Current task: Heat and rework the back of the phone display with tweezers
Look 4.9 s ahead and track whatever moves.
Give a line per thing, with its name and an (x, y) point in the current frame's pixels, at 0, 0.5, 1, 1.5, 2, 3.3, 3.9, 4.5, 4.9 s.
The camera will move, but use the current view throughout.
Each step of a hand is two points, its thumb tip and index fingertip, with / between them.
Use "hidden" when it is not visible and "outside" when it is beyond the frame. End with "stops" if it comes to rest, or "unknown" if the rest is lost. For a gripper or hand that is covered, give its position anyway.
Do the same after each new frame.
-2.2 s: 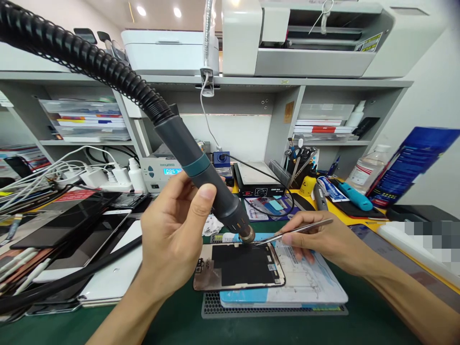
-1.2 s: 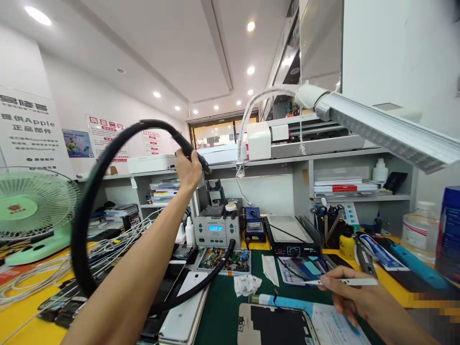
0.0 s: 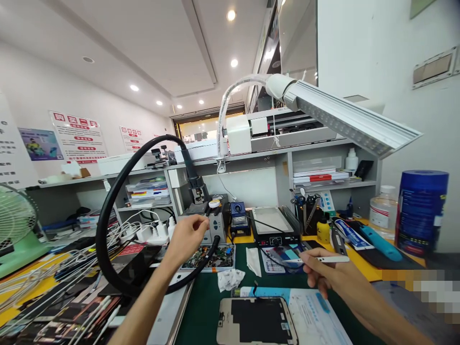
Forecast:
metal tweezers: (318, 261) (310, 265) (319, 258) hidden hidden hidden (294, 236) (310, 251) (302, 246)
small round tin of yellow flux: (214, 206) (215, 204) (222, 196) (275, 250) (275, 254) (279, 247) (257, 249) (253, 258) (259, 264)
round metal tin lid: (214, 203) (215, 201) (221, 193) (273, 246) (270, 254) (261, 263) (249, 269) stops
left hand: (212, 222)/(208, 223) (215, 211)/(211, 207) (228, 196)/(223, 191) (283, 257)/(280, 254) (276, 252)/(275, 254) (270, 264)/(266, 242) (263, 260)/(257, 245) (255, 268)/(252, 248) (260, 275)/(259, 254)
right hand: (299, 251)/(303, 267) (299, 262)/(297, 267) (311, 243)/(316, 270) (273, 267)/(268, 252) (269, 266)/(268, 246) (278, 254)/(276, 237) (290, 232)/(289, 247) (289, 237)/(301, 262) (288, 247)/(287, 247)

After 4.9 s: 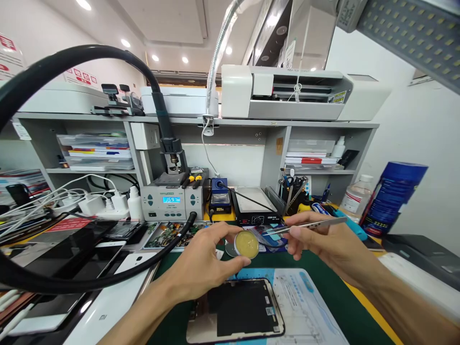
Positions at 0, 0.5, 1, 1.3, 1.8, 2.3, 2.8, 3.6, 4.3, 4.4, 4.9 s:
metal tweezers: (305, 226) (300, 239) (302, 241) (301, 242) (302, 239) (300, 239) (299, 238) (300, 239) (299, 239) (299, 239) (302, 234)
small round tin of yellow flux: (247, 245) (252, 250) (253, 252) (253, 253) (253, 247) stops
left hand: (249, 258)/(247, 233) (252, 266)/(253, 236) (251, 269)/(255, 240) (251, 268)/(255, 238) (254, 262)/(250, 233) (256, 262)/(248, 234) stops
right hand: (289, 228)/(283, 227) (282, 251)/(279, 245) (281, 250)/(277, 245) (281, 251)/(279, 248) (282, 245)/(279, 240) (282, 247)/(278, 240) (281, 241)/(277, 237) (281, 242)/(277, 236) (280, 241)/(276, 237) (279, 239)/(274, 236) (285, 236)/(279, 230)

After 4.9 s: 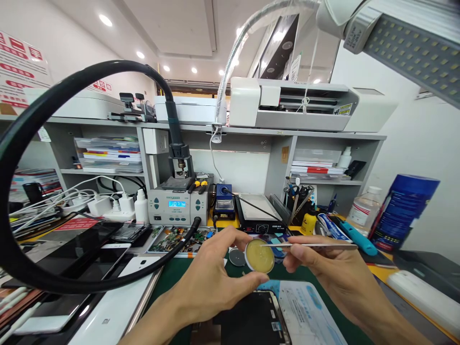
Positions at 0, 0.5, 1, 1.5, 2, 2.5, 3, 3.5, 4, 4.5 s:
metal tweezers: (310, 245) (308, 242) (320, 231) (315, 230) (322, 236) (299, 262) (288, 268) (288, 270) (287, 272) (285, 273)
small round tin of yellow flux: (259, 257) (255, 253) (238, 246) (265, 264) stops
left hand: (261, 273)/(253, 245) (258, 267)/(252, 242) (242, 253)/(239, 241) (271, 276)/(263, 261) (266, 264)/(257, 255) (222, 340)/(225, 271) (224, 335)/(231, 279) (224, 343)/(232, 279) (201, 237)/(200, 228) (215, 274)/(216, 272)
right hand: (292, 246)/(286, 240) (295, 238)/(289, 238) (304, 223)/(300, 230) (310, 217)/(312, 230) (312, 218)/(311, 246) (286, 256)/(285, 283) (274, 262)/(279, 285) (273, 264)/(279, 288) (275, 267)/(275, 281) (273, 263)/(276, 276)

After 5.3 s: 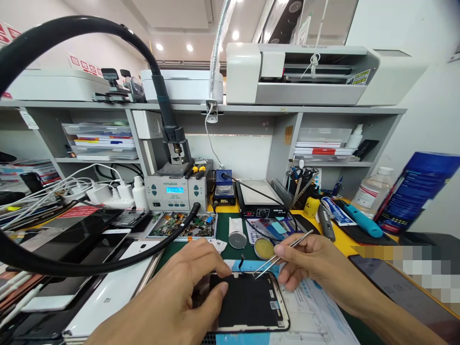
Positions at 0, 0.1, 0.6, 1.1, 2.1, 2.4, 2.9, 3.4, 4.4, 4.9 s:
hot air gun handpiece with black hose: (168, 115) (168, 115) (168, 115) (168, 115) (168, 115) (168, 115) (168, 115) (168, 115) (163, 103) (143, 82)
metal tweezers: (283, 254) (283, 254) (285, 255) (286, 255) (285, 255) (285, 256) (292, 258) (293, 253) (290, 255) (291, 259)
phone display panel: (239, 301) (239, 301) (241, 302) (242, 303) (242, 303) (242, 307) (245, 307) (247, 308) (257, 320) (257, 320)
left hand: (222, 285)/(229, 289) (222, 287)/(228, 293) (219, 294)/(228, 303) (223, 314)/(227, 318) (221, 313)/(228, 319) (222, 322)/(232, 319) (231, 339)/(234, 327) outside/(233, 322) (172, 102)/(162, 97) (146, 61)/(136, 58)
right hand: (271, 248)/(277, 257) (272, 249)/(278, 258) (274, 246)/(278, 256) (274, 246)/(280, 257) (275, 244)/(282, 262) (275, 251)/(282, 267) (280, 257)/(280, 269) (278, 253)/(279, 263) (273, 257)/(281, 265) (275, 255)/(281, 265)

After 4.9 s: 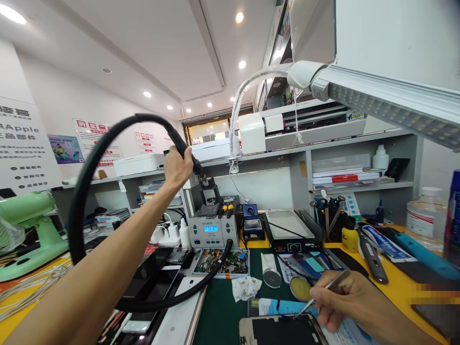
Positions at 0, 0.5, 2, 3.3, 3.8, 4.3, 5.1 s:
hot air gun handpiece with black hose: (188, 157) (223, 223) (241, 244) (244, 247) (245, 244) (251, 245) (252, 252)
left hand: (191, 147)/(185, 146) (225, 224)/(230, 219) (246, 248)/(249, 245) (248, 249)/(250, 245) (249, 247)/(250, 243) (254, 244)/(256, 242) (256, 255)/(255, 249)
right hand: (303, 291)/(313, 302) (308, 289)/(311, 301) (306, 287)/(310, 300) (309, 290)/(315, 300) (309, 285)/(313, 298) (309, 289)/(315, 306) (312, 287)/(318, 302)

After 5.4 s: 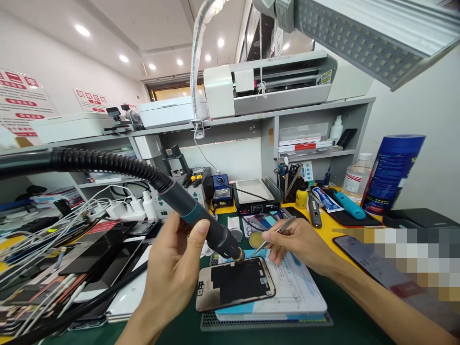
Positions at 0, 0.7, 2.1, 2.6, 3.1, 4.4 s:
hot air gun handpiece with black hose: (198, 218) (213, 214) (206, 213) (208, 215) (203, 214) hidden
left hand: (204, 220)/(206, 216) (217, 215)/(220, 214) (208, 208)/(211, 211) (211, 214)/(213, 214) (206, 215)/(209, 215) unknown
right hand: (263, 236)/(267, 249) (263, 230)/(270, 246) (264, 233)/(268, 241) (265, 230)/(269, 241) (264, 234)/(269, 248) (265, 230)/(263, 239)

